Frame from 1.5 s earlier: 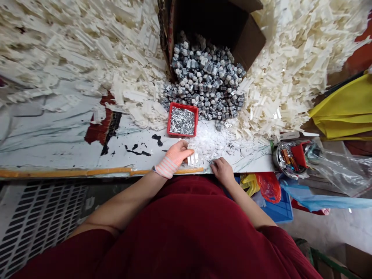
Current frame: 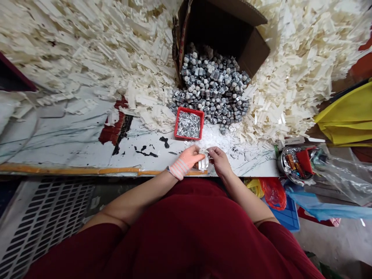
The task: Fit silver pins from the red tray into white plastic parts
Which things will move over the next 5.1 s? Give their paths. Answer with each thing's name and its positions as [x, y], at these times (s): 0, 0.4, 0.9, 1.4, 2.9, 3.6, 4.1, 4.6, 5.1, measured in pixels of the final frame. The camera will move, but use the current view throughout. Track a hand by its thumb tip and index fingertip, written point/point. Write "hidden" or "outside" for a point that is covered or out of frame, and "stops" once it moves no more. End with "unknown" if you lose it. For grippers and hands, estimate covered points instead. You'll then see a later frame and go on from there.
right hand: [208, 149]/[208, 153] [204, 153]/[205, 153] [201, 155]/[200, 155] [199, 154]/[196, 155] [214, 151]/[212, 153] [213, 153]/[212, 156] [212, 150]/[210, 151] [207, 154]/[208, 157] [234, 148]/[233, 148]

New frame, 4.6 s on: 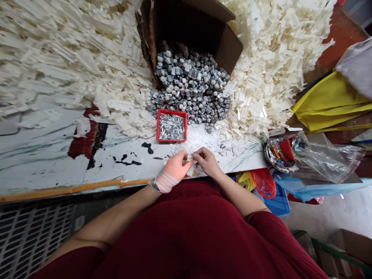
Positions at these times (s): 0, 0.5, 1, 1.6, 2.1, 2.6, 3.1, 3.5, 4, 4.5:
bunch of white plastic parts: [191, 165] [191, 167] [190, 166] [189, 173] [187, 167] [183, 166] [181, 168] [180, 166] [180, 158] [181, 160]
flat white plastic piece: hidden hidden hidden hidden hidden hidden hidden [197, 126] [190, 152] [186, 156]
left hand: [192, 162]/[187, 161] [194, 160]/[191, 158] [193, 159]/[194, 157] [192, 164]/[189, 160] [189, 160]/[186, 155] [185, 159]/[183, 153] [182, 160]/[179, 154] [182, 158]/[180, 154] [181, 152]/[178, 149] [182, 157]/[180, 150]
right hand: [193, 155]/[194, 158] [221, 145]/[220, 146] [193, 156]/[193, 157] [223, 135]/[222, 135] [232, 122]/[230, 118] [218, 120]/[215, 122] [200, 119]/[197, 118] [199, 132]/[203, 128] [194, 151]/[197, 152] [188, 160]/[194, 159]

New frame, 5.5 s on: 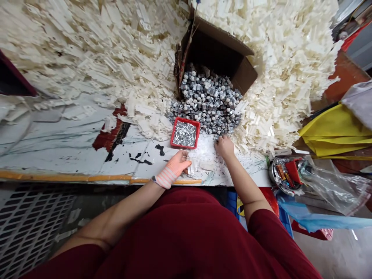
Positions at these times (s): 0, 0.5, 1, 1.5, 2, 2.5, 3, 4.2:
bunch of white plastic parts: [191, 168] [193, 164] [193, 162] [192, 155] [194, 157] [190, 164] [195, 168] [199, 163]
left hand: [193, 162]/[190, 156] [194, 160]/[192, 154] [194, 156]/[191, 152] [194, 152]/[189, 148] [196, 156]/[191, 151] [192, 160]/[191, 155] [197, 162]/[195, 158] [202, 169]/[201, 159]
right hand: [217, 143]/[218, 142] [214, 140]/[212, 138] [212, 136]/[213, 136] [198, 151]/[200, 152] [200, 157]/[200, 160] [211, 169]/[211, 164] [206, 165]/[208, 167] [201, 162]/[206, 166]

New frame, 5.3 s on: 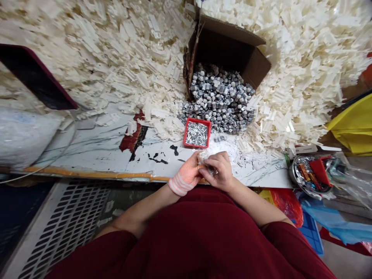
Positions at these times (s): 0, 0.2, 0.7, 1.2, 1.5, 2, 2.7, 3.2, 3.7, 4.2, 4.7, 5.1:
bunch of white plastic parts: [203, 161] [195, 158] hidden hidden hidden hidden hidden hidden hidden hidden hidden hidden
bunch of white plastic parts: [132, 127] [132, 127] [145, 139] [157, 150] [189, 151] [194, 149] [191, 150] [191, 152] [195, 155] [197, 158] [198, 162] [201, 166]
left hand: [210, 164]/[207, 157] [200, 166]/[200, 159] unknown
right hand: [200, 170]/[202, 161] [196, 171]/[196, 160] [205, 144]/[206, 141] [203, 135]/[202, 135] [199, 132]/[201, 133] [198, 138]/[201, 138] [198, 136]/[197, 137] [198, 140]/[196, 142] [202, 149]/[201, 148] [200, 148]/[202, 146] [212, 156]/[212, 157] [218, 172]/[217, 172]

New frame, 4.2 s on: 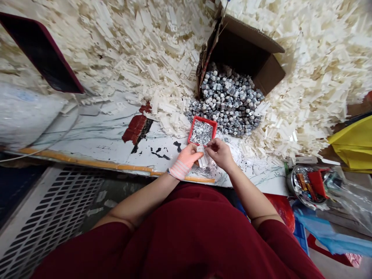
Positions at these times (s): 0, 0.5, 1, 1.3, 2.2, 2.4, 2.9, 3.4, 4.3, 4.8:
bunch of white plastic parts: [203, 158] [204, 162] [207, 166] [216, 172] [214, 171] [218, 172] [220, 175] [217, 174] [212, 156] [214, 163]
left hand: [205, 153]/[199, 151] [205, 156]/[201, 154] [209, 160]/[205, 157] [215, 166]/[210, 164] [213, 167]/[208, 164] [216, 168]/[211, 165] [217, 169]/[212, 166] [216, 169]/[211, 167] [212, 155]/[205, 153] [215, 158]/[210, 156]
right hand: [206, 148]/[208, 147] [216, 157]/[216, 158] [219, 174]/[218, 174] [221, 164]/[220, 166] [236, 165]/[234, 166] [234, 172]/[233, 170] [227, 166]/[227, 170] [221, 162]/[222, 167] [212, 155]/[212, 154] [238, 147]/[237, 148]

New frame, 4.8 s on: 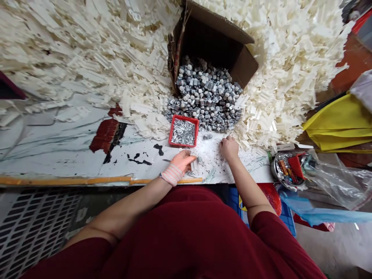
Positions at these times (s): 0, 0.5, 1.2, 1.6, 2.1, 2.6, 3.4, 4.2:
bunch of white plastic parts: [195, 163] [195, 166] [198, 171] [195, 169] [195, 168] [194, 171] [197, 161] [192, 163]
flat white plastic piece: hidden hidden hidden hidden [216, 166] [200, 172] hidden hidden
left hand: [198, 156]/[194, 155] [198, 159]/[199, 156] [202, 164]/[198, 160] [199, 163]/[195, 158] [199, 161]/[196, 157] [200, 166]/[197, 164] [201, 166]/[199, 157] [194, 169]/[192, 157]
right hand: [222, 142]/[222, 143] [198, 156]/[198, 158] [235, 149]/[233, 145] [232, 144]/[230, 139] [218, 157]/[217, 156] [199, 162]/[201, 159] [196, 159]/[203, 164] [188, 174]/[199, 163]

